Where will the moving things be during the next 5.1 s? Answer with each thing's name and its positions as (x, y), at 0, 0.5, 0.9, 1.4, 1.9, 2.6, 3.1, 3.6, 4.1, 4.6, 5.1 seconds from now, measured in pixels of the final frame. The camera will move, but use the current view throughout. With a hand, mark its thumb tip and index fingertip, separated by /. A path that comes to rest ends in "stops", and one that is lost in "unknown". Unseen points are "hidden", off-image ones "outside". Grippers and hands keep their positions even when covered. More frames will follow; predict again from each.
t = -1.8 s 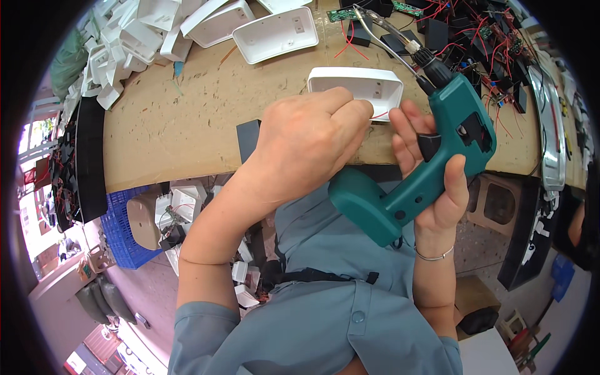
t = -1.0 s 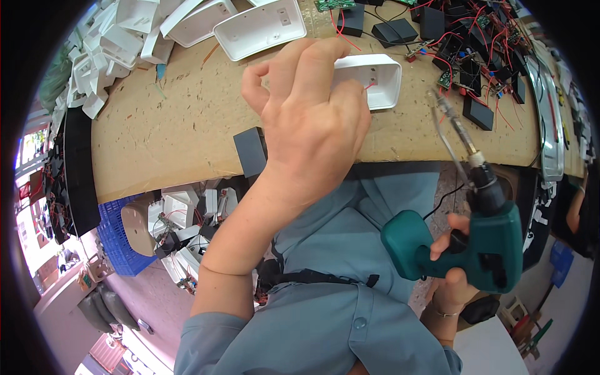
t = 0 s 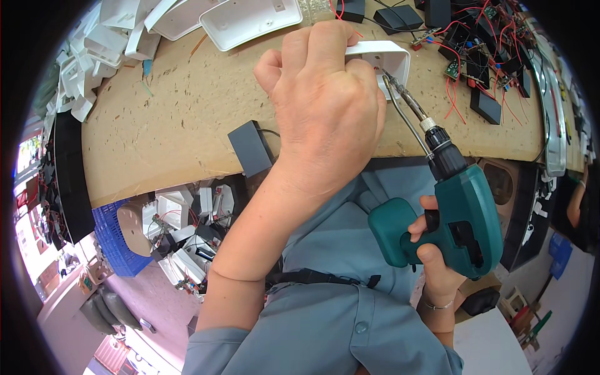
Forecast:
teal soldering gun: (461, 214) (461, 205) (464, 202) (463, 202) (464, 209) (491, 241) (511, 192) (493, 162) (462, 129) (459, 123) (481, 141)
white plastic case: (370, 67) (371, 65) (371, 65) (373, 65) (371, 65) (367, 69) (355, 71) stops
black box with wired circuit board: (249, 148) (249, 148) (249, 148) (250, 148) (249, 148) (248, 149) (338, 126) (335, 118) (331, 119) (337, 118) (247, 141)
left hand: (360, 87)/(349, 84) (354, 85)/(345, 85) (351, 84)/(345, 86) (350, 83)/(346, 87) (361, 79)/(355, 81) (362, 91)/(360, 77) (281, 109)/(279, 92) (288, 78)/(279, 82) (283, 87)/(281, 86) (286, 87)/(277, 85) (378, 113)/(385, 106)
right hand: (422, 249)/(439, 194) (421, 241)/(440, 192) (422, 242)/(439, 199) (422, 243)/(446, 189) (421, 250)/(449, 189) (450, 277)/(477, 208) (505, 239)/(482, 156) (506, 188)/(468, 117) (483, 134)/(433, 86) (478, 125)/(429, 84) (502, 168)/(450, 96)

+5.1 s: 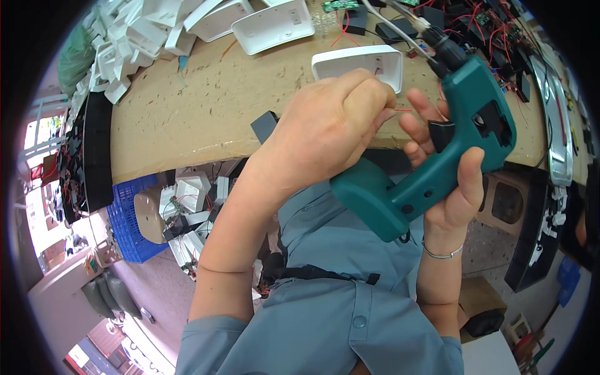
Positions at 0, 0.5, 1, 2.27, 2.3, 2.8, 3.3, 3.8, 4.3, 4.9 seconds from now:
teal soldering gun: (467, 131) (469, 125) (497, 220) (469, 176) (469, 176) (469, 176) (467, 179) stops
white plastic case: (359, 67) (359, 67) (370, 70) stops
left hand: (375, 109)/(379, 102) (371, 100)/(377, 92) (363, 75)/(359, 73) (352, 72)/(352, 66) stops
right hand: (486, 153)/(440, 95) (481, 141)/(435, 93) (468, 255)/(480, 194) (437, 207)/(451, 169) (438, 206)/(451, 169) (431, 208)/(451, 173) (427, 213)/(455, 169) (426, 211)/(451, 168) (425, 210)/(443, 180) (424, 211)/(445, 172)

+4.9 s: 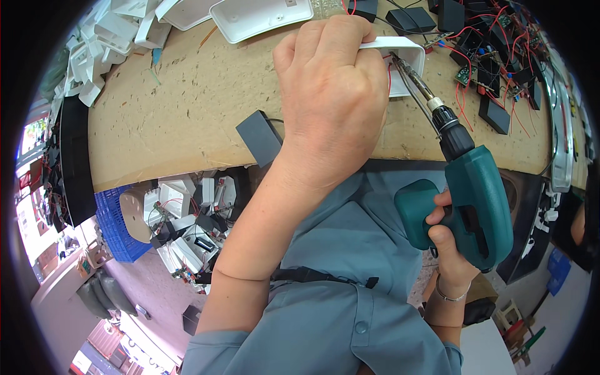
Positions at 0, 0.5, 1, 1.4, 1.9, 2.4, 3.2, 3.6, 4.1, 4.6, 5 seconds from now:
teal soldering gun: (474, 197) (473, 198) (484, 232) (502, 242) (506, 240) (512, 242) (512, 242) (515, 245) (519, 211) (469, 135) (506, 166)
white plastic case: (383, 65) (383, 66) (384, 64) (365, 64) (113, 92) stops
black box with wired circuit board: (259, 138) (259, 138) (258, 137) (242, 142) (129, 170) (117, 169) stops
black box with wired circuit board: hidden hidden hidden outside outside outside outside outside (218, 4) (224, 95) (225, 117)
left hand: (363, 70)/(359, 62) (362, 68)/(358, 60) (374, 66)/(367, 61) (352, 102)/(345, 33) (123, 101)/(95, 90) (232, 13)/outside (332, 44)/(346, 19) outside unknown
right hand: (430, 228)/(454, 184) (426, 233)/(464, 180) (441, 262)/(469, 201) (459, 264)/(490, 205) (472, 268)/(504, 205) (477, 269)/(510, 206) (481, 266)/(506, 207) (484, 270)/(507, 212) (508, 250)/(501, 171) (489, 154)/(435, 92) (510, 198)/(475, 125)

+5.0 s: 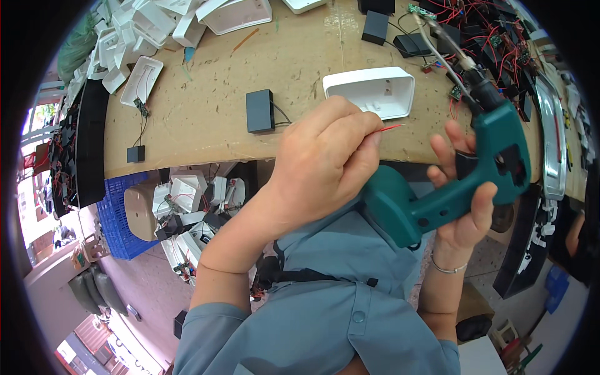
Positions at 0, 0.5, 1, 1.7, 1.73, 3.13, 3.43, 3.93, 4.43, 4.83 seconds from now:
teal soldering gun: (492, 164) (500, 219) (485, 237) (469, 239) (468, 239) (462, 215) (463, 209) stops
white plastic case: (370, 93) (370, 93) (370, 93) (377, 94) (377, 93) (383, 89) stops
left hand: (370, 136)/(377, 128) (377, 131)/(382, 125) (379, 127)/(384, 120) (373, 107)/(370, 101) (372, 106)/(369, 102) (361, 98)/(361, 104) (369, 98)/(367, 109) stops
right hand: (496, 189)/(465, 132) (482, 250)/(483, 187) (461, 265)/(471, 210) (436, 270)/(449, 219) (436, 270)/(448, 218) (421, 241)/(447, 198) (424, 238)/(446, 198) (426, 239)/(444, 206) (428, 239)/(450, 198) (428, 241)/(455, 194)

